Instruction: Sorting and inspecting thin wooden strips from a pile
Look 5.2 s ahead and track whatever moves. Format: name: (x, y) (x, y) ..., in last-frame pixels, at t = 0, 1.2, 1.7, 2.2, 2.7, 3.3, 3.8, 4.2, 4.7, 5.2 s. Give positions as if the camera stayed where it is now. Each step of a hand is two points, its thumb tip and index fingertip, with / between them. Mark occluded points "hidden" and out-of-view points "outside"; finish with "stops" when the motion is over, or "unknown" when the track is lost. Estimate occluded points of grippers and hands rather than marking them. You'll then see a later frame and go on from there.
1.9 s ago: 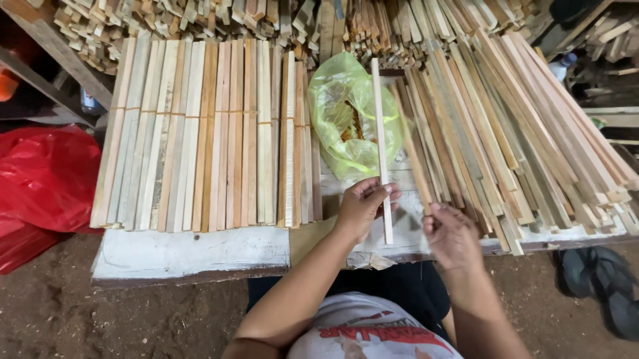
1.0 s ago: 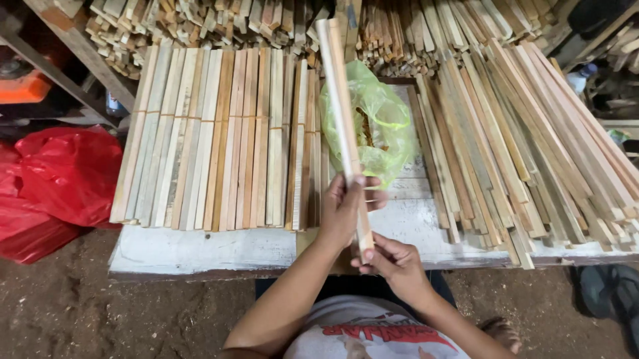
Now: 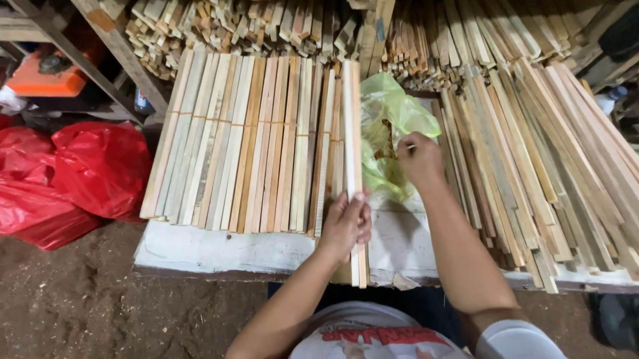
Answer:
pair of wooden strips, white and tan: (354, 174) (375, 168) (395, 204) (389, 213) (384, 221) (378, 227) (373, 219) (384, 214) (377, 220) (375, 223)
left hand: (360, 192)/(368, 191) (380, 202)/(387, 200) (377, 236)/(384, 242) (373, 241)/(380, 248) (373, 237)/(381, 248) (370, 244)/(373, 260) (367, 228)/(376, 242) (380, 225)/(382, 247) (373, 236)/(372, 253) (370, 235)/(377, 250)
right hand: (403, 147)/(403, 146) (414, 208)/(417, 201) (460, 102)/(456, 83) (456, 116)/(452, 105) (452, 128)/(448, 117) (441, 135)/(439, 128) (413, 155)/(420, 162) (445, 151)/(452, 125) (425, 124)/(430, 114) (395, 176)/(379, 186)

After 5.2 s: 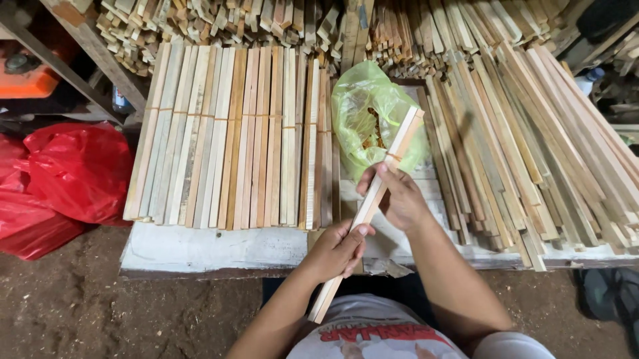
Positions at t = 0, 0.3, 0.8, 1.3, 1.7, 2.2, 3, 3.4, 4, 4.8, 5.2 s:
pair of wooden strips, white and tan: (366, 211) (375, 208) (400, 175) (392, 173) (385, 171) (342, 151) (305, 141) stops
long grey wooden strip: hidden hidden hidden hidden hidden hidden hidden hidden (491, 131) (497, 148) (499, 154)
left hand: (362, 223)/(370, 237) (369, 220)/(374, 238) (362, 242)/(372, 253) (362, 239)/(372, 249) (360, 237)/(371, 245) (331, 227)/(346, 231) (299, 224)/(314, 237) (321, 238)/(330, 252) (426, 218)/(426, 210) (432, 216)/(429, 208) (433, 218)/(429, 210)
right hand: (385, 163)/(369, 174) (409, 133)/(391, 142) (460, 89)/(423, 91) (422, 131)/(389, 134) (404, 147)/(374, 150) (340, 139)/(344, 134) (286, 130)/(311, 106) (325, 146)/(330, 132) (450, 225)/(454, 217) (495, 190)/(507, 178) (474, 196)/(483, 194)

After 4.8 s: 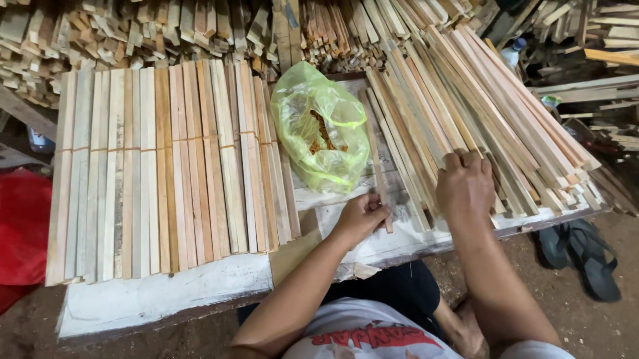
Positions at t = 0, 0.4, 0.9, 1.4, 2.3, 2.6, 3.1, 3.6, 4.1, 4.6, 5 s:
pair of pale wooden strips: (385, 160) (385, 160) (387, 160) (380, 158) (362, 169) (322, 168) (297, 188) (294, 192) (301, 185) (299, 194) (305, 186)
left hand: (389, 211)/(385, 202) (390, 212)/(386, 205) (389, 211)/(384, 204) (391, 217)/(386, 206) (367, 177)/(376, 170) (333, 177)/(337, 167) (299, 182)/(308, 180) (299, 187)/(305, 185) (328, 189)/(315, 181) (326, 198)/(313, 188) (333, 201)/(319, 191)
right hand: (443, 174)/(452, 161) (426, 183)/(433, 180) (416, 203)/(421, 198) (394, 226)/(394, 221) (354, 295)/(360, 256) (350, 283)/(355, 240) (332, 144)/(327, 138) (327, 138)/(324, 132) (328, 183)/(329, 180) (354, 183)/(349, 181) (329, 196)/(325, 192)

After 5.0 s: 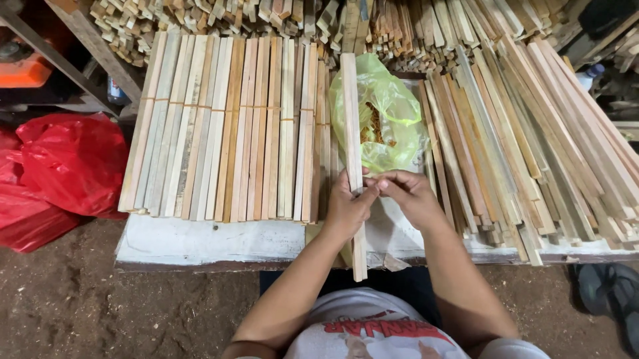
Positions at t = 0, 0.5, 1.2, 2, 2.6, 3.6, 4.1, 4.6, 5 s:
pair of pale wooden strips: (354, 168) (358, 174) (355, 178) (367, 198) (357, 182) (362, 193) (370, 191) (379, 168) (372, 162)
left hand: (379, 186)/(367, 175) (380, 195)/(369, 179) (377, 199)/(367, 186) (367, 204)/(377, 212) (359, 191)/(369, 194) (362, 199)/(371, 206) (368, 195)/(375, 221) (367, 218)/(375, 228) (362, 213)/(373, 221)
right hand: (377, 181)/(373, 177) (402, 170)/(400, 179) (402, 174)/(390, 160) (412, 121)/(412, 133) (384, 94)/(394, 82) (391, 103)/(363, 113) (377, 150)/(366, 158) (384, 149)/(370, 156) (367, 160)/(360, 151)

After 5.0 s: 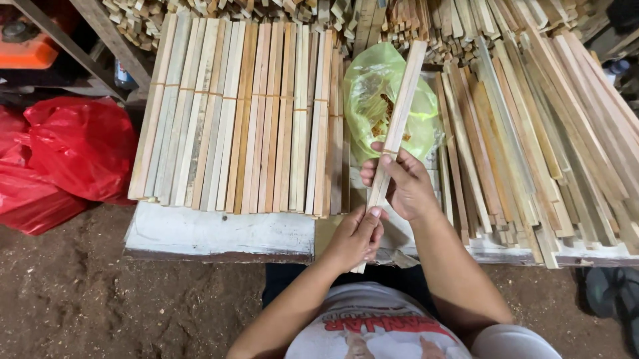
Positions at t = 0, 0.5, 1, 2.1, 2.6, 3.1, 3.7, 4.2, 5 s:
pair of pale wooden strips: (387, 157) (368, 148) (314, 121) stops
pair of peach wooden strips: hidden hidden hidden hidden (450, 149) (443, 156) (450, 152) (449, 160) (471, 153)
left hand: (375, 209)/(387, 218) (361, 202)/(375, 210) (311, 210)/(326, 219) (382, 230)/(384, 239) (448, 215)/(449, 209) (449, 211)/(441, 214) (442, 204)/(438, 207) (449, 211)/(444, 209) (450, 212)/(451, 217)
right hand: (384, 155)/(376, 145) (369, 161)/(375, 142) (316, 111)/(324, 96) (415, 186)/(428, 173) (460, 230)/(468, 226) (453, 220)/(460, 216) (463, 233)/(468, 228) (456, 228)/(460, 212) (433, 261)/(447, 235)

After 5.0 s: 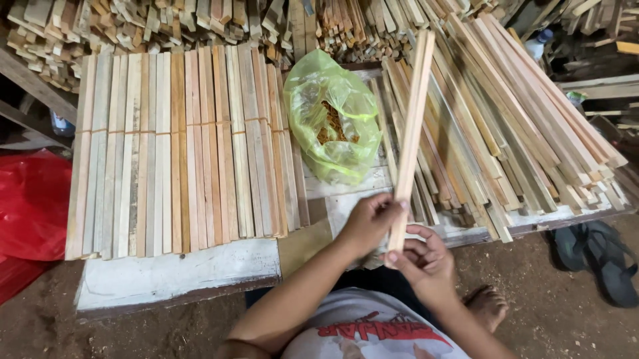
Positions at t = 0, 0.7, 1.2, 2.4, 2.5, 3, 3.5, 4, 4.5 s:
pair of peach wooden strips: (411, 146) (329, 164) (319, 168) (326, 188) (327, 186) (335, 182) (347, 212) (328, 188) (341, 188)
left hand: (401, 206)/(405, 211) (330, 153)/(341, 154) (320, 162)/(334, 171) (343, 186)/(341, 190) (343, 187)/(340, 190) (348, 192)/(347, 199) (342, 215)/(350, 234) (324, 186)/(340, 201) (340, 202)/(345, 219)
right hand: (394, 256)/(404, 229) (358, 283)/(363, 222) (350, 215)/(354, 212) (355, 183)/(356, 188) (346, 186)/(348, 190) (358, 157)/(353, 135) (380, 108)/(379, 105) (411, 121)/(399, 121) (366, 77)/(367, 62)

